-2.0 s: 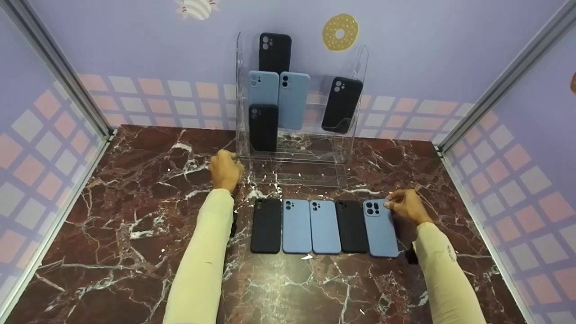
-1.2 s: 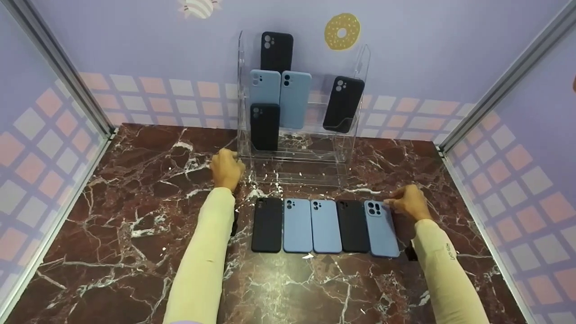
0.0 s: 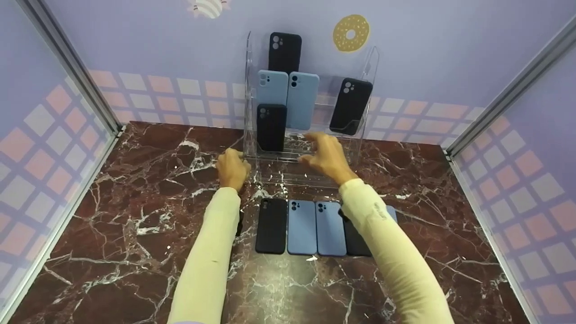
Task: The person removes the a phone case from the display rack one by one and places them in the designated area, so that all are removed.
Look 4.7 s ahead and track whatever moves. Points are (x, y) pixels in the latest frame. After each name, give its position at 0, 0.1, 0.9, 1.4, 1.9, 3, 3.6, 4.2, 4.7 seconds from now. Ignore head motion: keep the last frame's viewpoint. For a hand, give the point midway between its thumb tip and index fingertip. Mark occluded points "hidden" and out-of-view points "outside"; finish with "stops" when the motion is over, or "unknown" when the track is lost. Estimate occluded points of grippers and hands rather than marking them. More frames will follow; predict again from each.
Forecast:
black phone case: (271, 128) (271, 128) (270, 129) (270, 133) (269, 128) (362, 163) (413, 198) (422, 224) (418, 235)
right hand: (299, 145) (293, 139) (276, 113) (279, 115) (281, 110) (376, 141) (423, 173) (426, 193) (419, 204)

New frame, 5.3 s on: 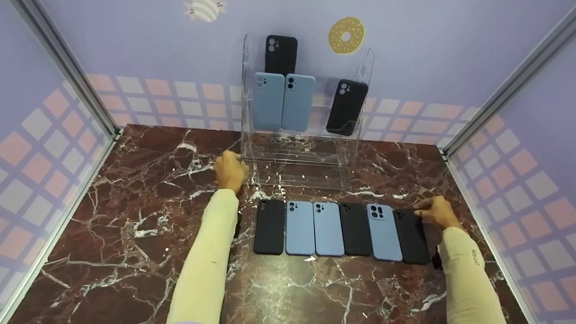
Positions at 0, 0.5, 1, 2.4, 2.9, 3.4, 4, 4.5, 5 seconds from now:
left hand: (239, 157) (239, 156) (239, 157) (239, 157) (238, 158) (239, 161) (239, 159) (246, 154) (309, 116)
right hand: (411, 208) (408, 198) (377, 181) (349, 170) stops

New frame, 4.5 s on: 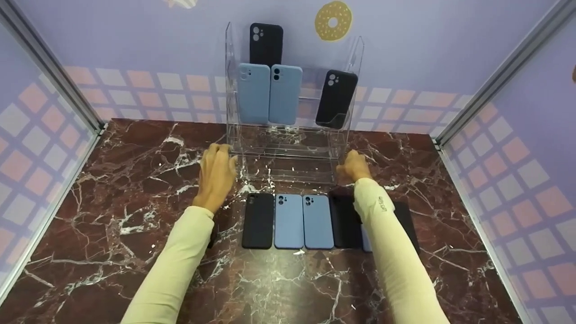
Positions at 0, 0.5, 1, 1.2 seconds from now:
left hand: (232, 148) (294, 108) (327, 82) (332, 76)

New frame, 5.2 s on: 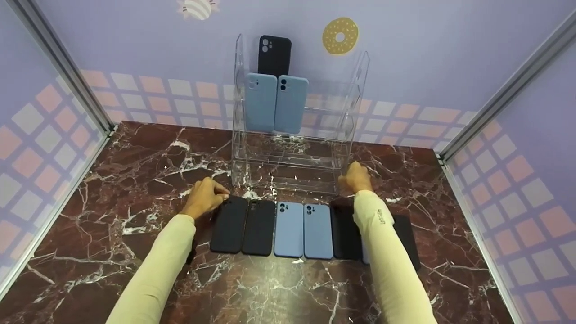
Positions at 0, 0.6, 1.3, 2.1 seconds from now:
left hand: (226, 190) (225, 186) (256, 100) (291, 85)

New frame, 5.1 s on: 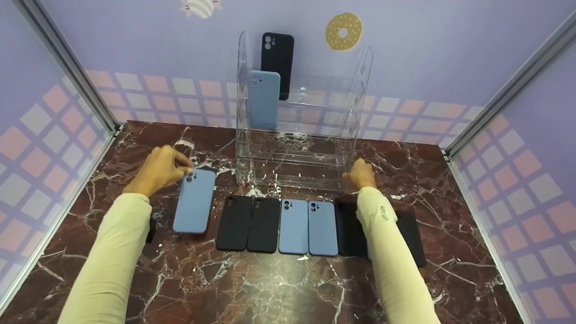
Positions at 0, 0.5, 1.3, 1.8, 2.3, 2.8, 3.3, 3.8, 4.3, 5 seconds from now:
light blue phone case: (194, 201) (201, 214) (204, 219) stops
light blue phone case: (264, 101) (264, 101) (264, 101) (264, 101) (264, 101) (264, 101) (267, 103) (273, 102) (250, 96) (172, 162)
left hand: (189, 167) (197, 181) (201, 186) (187, 140) (218, 84) (261, 74) (258, 78) (262, 81) (234, 73) (154, 134)

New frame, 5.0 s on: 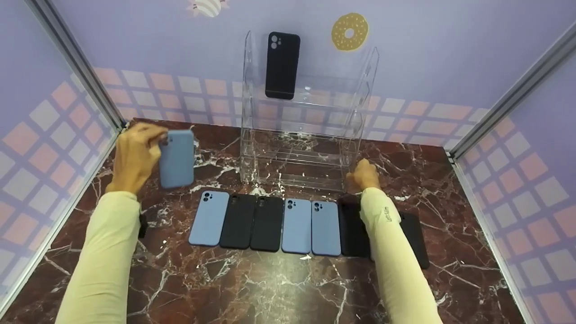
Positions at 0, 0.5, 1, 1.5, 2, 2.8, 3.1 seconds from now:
light blue phone case: (177, 158) (173, 197) (178, 212) (180, 215) (180, 215) (190, 214) hidden
left hand: (161, 131) (165, 164) (174, 178) (178, 183) (177, 179) (218, 66) (256, 45)

